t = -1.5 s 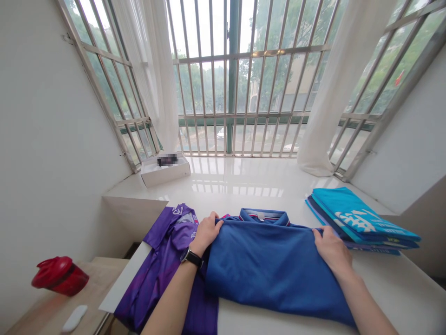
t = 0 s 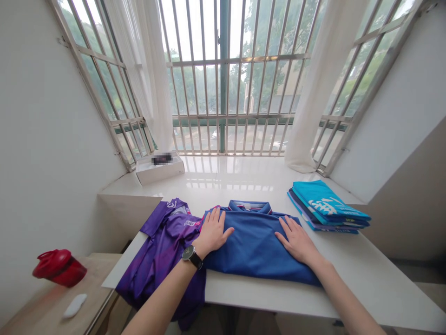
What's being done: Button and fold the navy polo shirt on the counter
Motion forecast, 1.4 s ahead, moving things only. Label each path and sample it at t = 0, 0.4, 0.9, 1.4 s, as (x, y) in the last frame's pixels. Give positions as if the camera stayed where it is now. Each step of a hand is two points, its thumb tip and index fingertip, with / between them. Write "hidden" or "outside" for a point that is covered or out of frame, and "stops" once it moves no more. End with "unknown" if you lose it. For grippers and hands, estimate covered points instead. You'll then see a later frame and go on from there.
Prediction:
left hand: (231, 228)/(224, 212) (233, 236)/(229, 220) (232, 249)/(226, 228) (236, 301)/(234, 274)
right hand: (276, 233)/(278, 220) (278, 235)/(282, 220) (285, 240)/(286, 226) (286, 245)/(287, 229)

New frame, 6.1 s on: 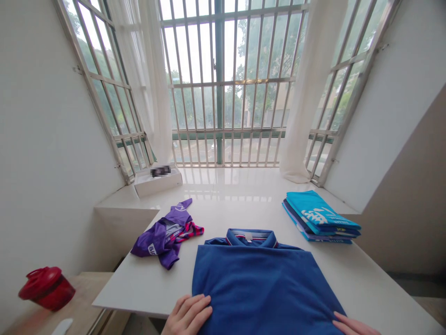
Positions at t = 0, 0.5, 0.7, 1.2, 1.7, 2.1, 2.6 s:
navy polo shirt: (259, 287) (263, 294) (268, 275) (250, 254) (246, 253) (244, 250) (243, 244)
left hand: (202, 329)/(213, 310) (188, 294)/(192, 288) (186, 255)/(190, 252) (210, 212)/(210, 212) (203, 217)/(202, 208) (200, 245)/(199, 240) (194, 242)/(195, 241)

